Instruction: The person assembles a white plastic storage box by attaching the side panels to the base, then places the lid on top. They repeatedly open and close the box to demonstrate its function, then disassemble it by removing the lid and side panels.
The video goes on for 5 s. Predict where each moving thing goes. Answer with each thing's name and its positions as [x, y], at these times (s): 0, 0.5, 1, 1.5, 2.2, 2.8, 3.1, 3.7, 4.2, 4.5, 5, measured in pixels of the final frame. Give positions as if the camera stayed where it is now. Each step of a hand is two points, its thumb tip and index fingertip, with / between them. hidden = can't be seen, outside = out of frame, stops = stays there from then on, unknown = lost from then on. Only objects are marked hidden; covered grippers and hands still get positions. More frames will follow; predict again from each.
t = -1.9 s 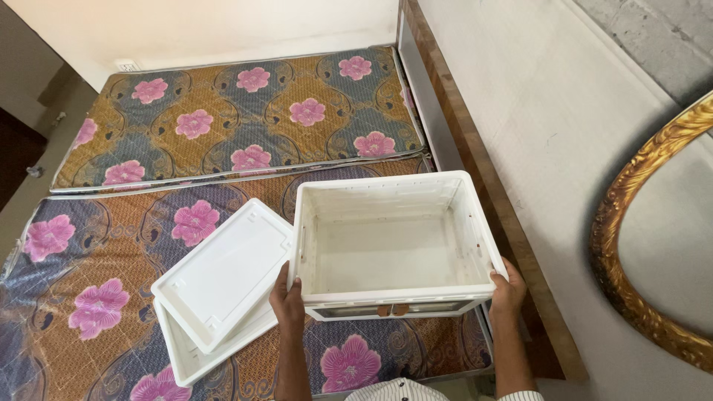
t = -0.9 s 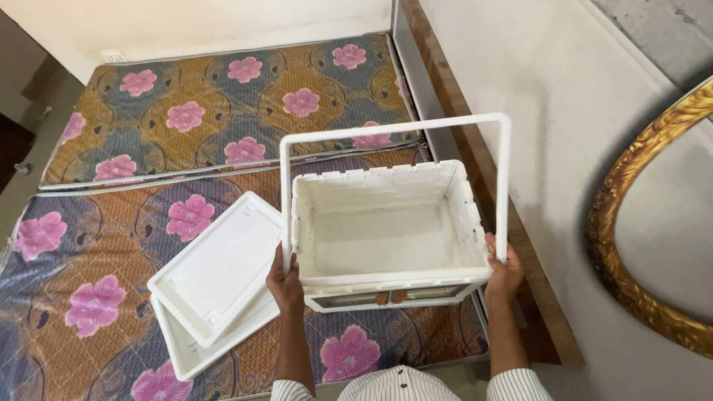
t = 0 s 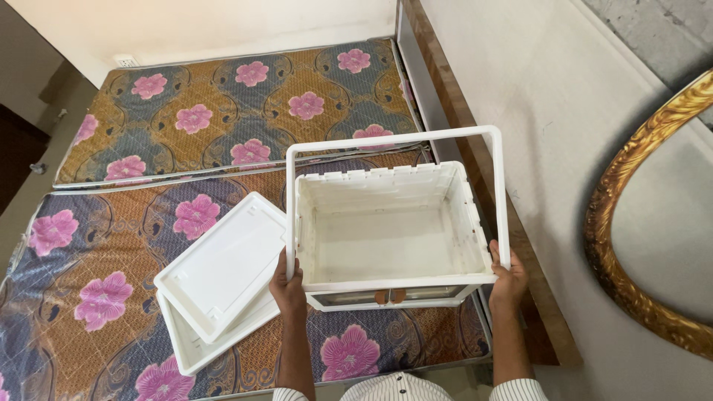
white rectangular plastic rim frame: [396, 208] [393, 216] [382, 229] [370, 234] [274, 284] [223, 314] [200, 315] [190, 286] [206, 261] [209, 246] [211, 241]
left hand: [299, 270]/[286, 249] [304, 286]/[289, 264] [307, 307]/[288, 292] [290, 326]/[271, 309] outside/[162, 396] outside outside outside [119, 360]/[96, 352] [125, 330]/[110, 321] [138, 306]/[130, 295]
right hand: [494, 266]/[498, 243] [496, 265]/[497, 241] [489, 255]/[490, 230] [479, 260]/[480, 233] [381, 293]/[379, 268] [326, 292]/[321, 270] [303, 281]/[296, 261] [288, 251]/[281, 235] [296, 239]/[293, 226] [285, 226]/[284, 218] [269, 225]/[267, 215]

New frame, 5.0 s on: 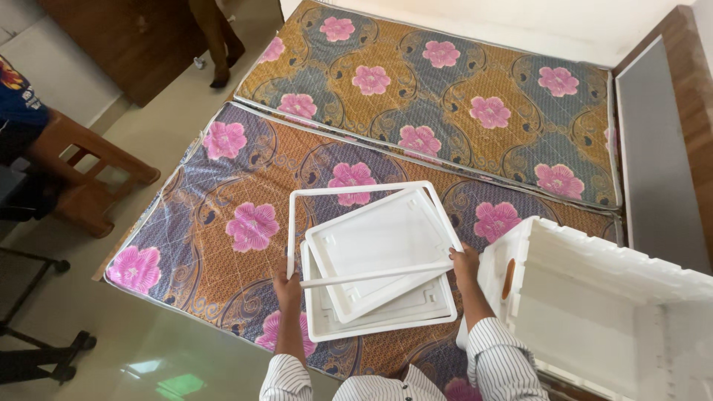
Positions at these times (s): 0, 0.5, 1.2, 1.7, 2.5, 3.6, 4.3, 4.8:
white rectangular plastic rim frame: [371, 231] [377, 242] [376, 247] [374, 258] stops
left hand: [297, 269]/[294, 255] [307, 269]/[299, 253] [297, 266]/[302, 260] [295, 274]/[303, 262] [313, 304]/[321, 280] outside/[421, 370] outside outside
right hand: [451, 250]/[448, 238] [442, 256]/[452, 241] [420, 268]/[427, 254] [442, 274]/[443, 259] [476, 327]/[454, 296] outside outside outside

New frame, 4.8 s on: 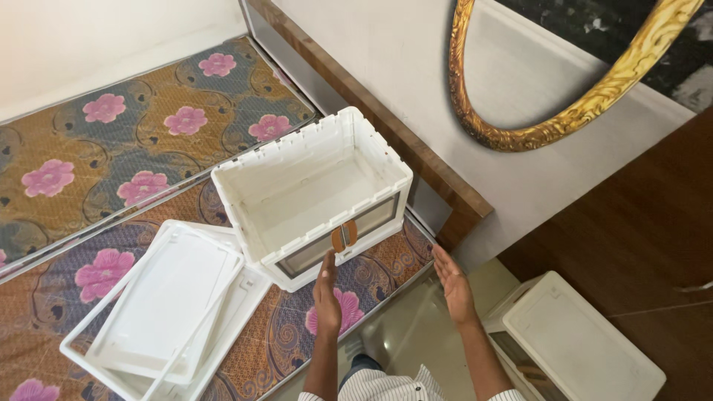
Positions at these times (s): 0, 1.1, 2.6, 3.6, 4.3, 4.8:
left hand: [323, 271]/[328, 253] [363, 210]/[361, 198] [362, 200]/[360, 192] [351, 209]/[352, 201] [282, 254]/[279, 243] [242, 275]/[240, 263]
right hand: [448, 276]/[438, 248] [434, 185]/[411, 177] [420, 180]/[402, 175] [392, 201]/[373, 197] [356, 216]/[339, 205] [331, 225]/[316, 214]

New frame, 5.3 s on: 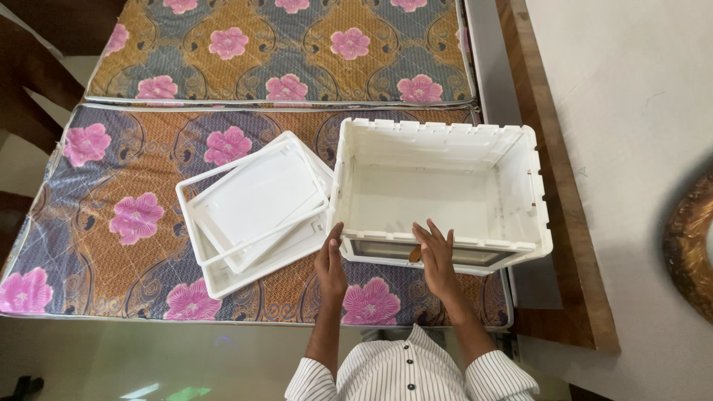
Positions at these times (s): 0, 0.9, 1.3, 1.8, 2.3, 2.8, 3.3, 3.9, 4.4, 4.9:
left hand: [332, 240]/[338, 225] [351, 220]/[351, 207] [355, 221]/[356, 208] [359, 213]/[360, 201] [364, 185]/[367, 176] [363, 160]/[365, 153] [380, 138]/[382, 131] [386, 135]/[387, 128] [392, 142]/[393, 134] [392, 151]/[392, 145]
right hand: [427, 243]/[412, 229] [461, 222]/[447, 206] [461, 224]/[451, 208] [473, 222]/[463, 205] [490, 199]/[481, 186] [492, 170]/[484, 159] [483, 144]/[475, 132] [473, 146]/[469, 132] [474, 148]/[470, 136] [480, 157]/[472, 147]

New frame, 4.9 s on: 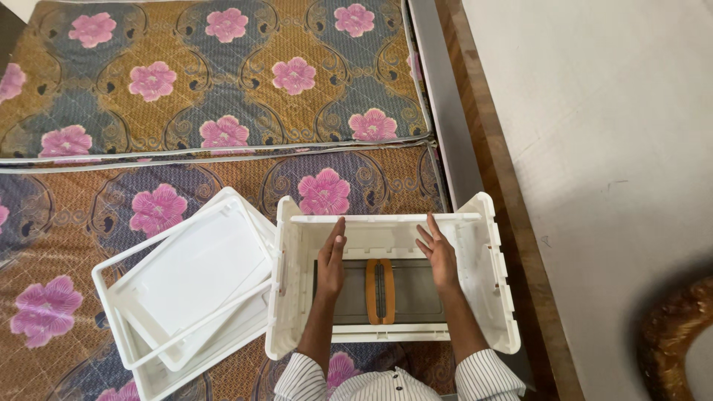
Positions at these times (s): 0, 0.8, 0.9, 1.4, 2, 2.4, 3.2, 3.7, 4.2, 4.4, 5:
left hand: [338, 236]/[340, 219] [328, 298]/[333, 276] [322, 306]/[326, 281] [284, 351]/[279, 320] [246, 368]/[241, 339] [250, 360]/[251, 332] [286, 355]/[292, 327] [316, 356]/[322, 323] [399, 353]/[397, 317] [440, 360]/[440, 323] [476, 356]/[472, 320]
right hand: [441, 234]/[432, 215] [435, 282]/[422, 267] [431, 286]/[418, 269] [385, 295]/[367, 280] [343, 308]/[325, 295] [343, 313]/[328, 299] [388, 336]/[372, 314] [428, 352]/[416, 323] [508, 376]/[495, 339] [539, 389]/[525, 351] [579, 387]/[561, 349]

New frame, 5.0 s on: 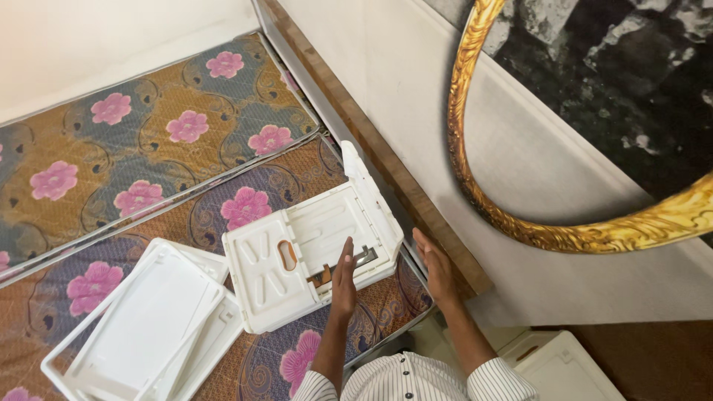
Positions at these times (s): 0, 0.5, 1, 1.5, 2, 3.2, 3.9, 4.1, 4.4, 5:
left hand: [347, 256]/[348, 239] [306, 280]/[307, 261] [277, 304]/[276, 285] [246, 325]/[247, 305] [224, 331]/[229, 309] [283, 366]/[285, 333] outside/[322, 364] [324, 400]/[326, 360] outside/[332, 364] outside
right hand: [429, 246]/[418, 230] [393, 248]/[380, 236] [359, 255]/[345, 246] [323, 257]/[310, 250] [321, 272]/[309, 261] [418, 330]/[401, 310] [460, 371]/[442, 346] [464, 381]/[448, 353] [465, 399]/[452, 370] outside

